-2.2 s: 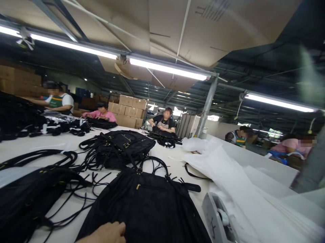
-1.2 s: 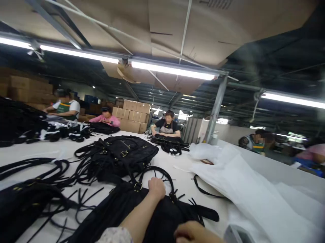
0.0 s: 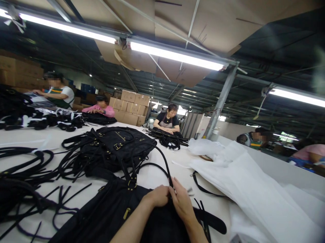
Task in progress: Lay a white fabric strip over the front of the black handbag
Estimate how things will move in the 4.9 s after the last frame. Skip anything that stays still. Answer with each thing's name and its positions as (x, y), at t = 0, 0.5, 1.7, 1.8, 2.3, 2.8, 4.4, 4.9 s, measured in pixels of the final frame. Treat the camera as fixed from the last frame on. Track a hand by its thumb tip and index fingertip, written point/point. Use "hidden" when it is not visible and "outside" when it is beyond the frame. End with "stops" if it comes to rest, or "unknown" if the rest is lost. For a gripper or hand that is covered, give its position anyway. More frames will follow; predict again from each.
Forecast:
black handbag: (132, 216) (142, 219) (150, 211) (150, 211) (156, 221) (157, 223) (144, 206) (146, 206)
left hand: (170, 198)/(174, 198) (150, 175)/(155, 175) (167, 174)/(169, 155) (169, 175)/(171, 156) (162, 153)/(166, 157) (166, 153)/(168, 158) (155, 160)/(159, 153) (153, 160)/(160, 161)
right hand: (170, 186)/(168, 178) (170, 185)/(173, 177) (178, 186)/(175, 185) (177, 185)/(174, 184) outside outside (162, 156)/(167, 158) (165, 156)/(168, 156)

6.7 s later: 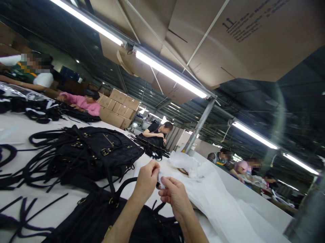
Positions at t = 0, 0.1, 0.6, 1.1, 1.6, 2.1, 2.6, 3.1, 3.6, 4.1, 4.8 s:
black handbag: (124, 221) (124, 222) (127, 223) (131, 224) (131, 220) (130, 221) (131, 224) (128, 229) (120, 233) outside outside
wide white fabric strip: hidden hidden hidden hidden hidden hidden hidden hidden (137, 189) (141, 179) outside
narrow white tie strip: (160, 178) (161, 179) (159, 178) (157, 176) (156, 175) (156, 170) (158, 170) (149, 160) (141, 174) stops
left hand: (158, 170)/(159, 173) (158, 170)/(159, 173) (157, 168)/(158, 172) (155, 167)/(157, 171) (156, 168)/(158, 173) (151, 167)/(156, 170) (152, 171)/(158, 174) (145, 169)/(153, 159) (132, 160)/(136, 157) (137, 159)/(139, 156) unknown
right hand: (161, 175)/(161, 181) (160, 174)/(160, 181) (158, 169)/(158, 176) (157, 168)/(155, 175) (158, 168)/(159, 172) (160, 163)/(157, 166) (164, 160)/(162, 164) (162, 166)/(161, 163) (142, 187)/(144, 189) (146, 189)/(145, 185) outside

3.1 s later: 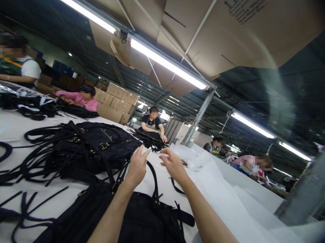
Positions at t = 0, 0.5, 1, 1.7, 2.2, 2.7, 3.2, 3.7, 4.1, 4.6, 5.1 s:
black handbag: (129, 217) (123, 221) outside outside outside outside outside outside outside outside outside
wide white fabric strip: hidden (137, 181) (140, 171) outside (182, 213) stops
narrow white tie strip: (148, 153) (141, 167) (141, 167) (141, 167) (141, 167) (141, 167) (141, 167) (141, 167) hidden hidden hidden
left hand: (144, 161)/(151, 152) (130, 153)/(134, 150) (134, 152)/(136, 149) unknown
right hand: (160, 157)/(159, 156) (142, 179)/(143, 180) (145, 180)/(144, 176) outside unknown

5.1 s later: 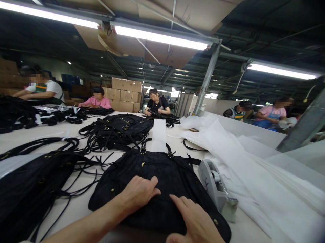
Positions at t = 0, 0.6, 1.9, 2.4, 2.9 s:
black handbag: (155, 192) (153, 184) (146, 181) (145, 181) (151, 182)
left hand: (159, 191)/(153, 188) (164, 185)/(162, 187) (175, 194)/(172, 190) (164, 190)/(173, 182) (164, 216)/(167, 223)
right hand: outside/(173, 199) (163, 197)/(168, 190) (181, 187)/(181, 189) (173, 187)/(175, 183) (180, 211)/(173, 206)

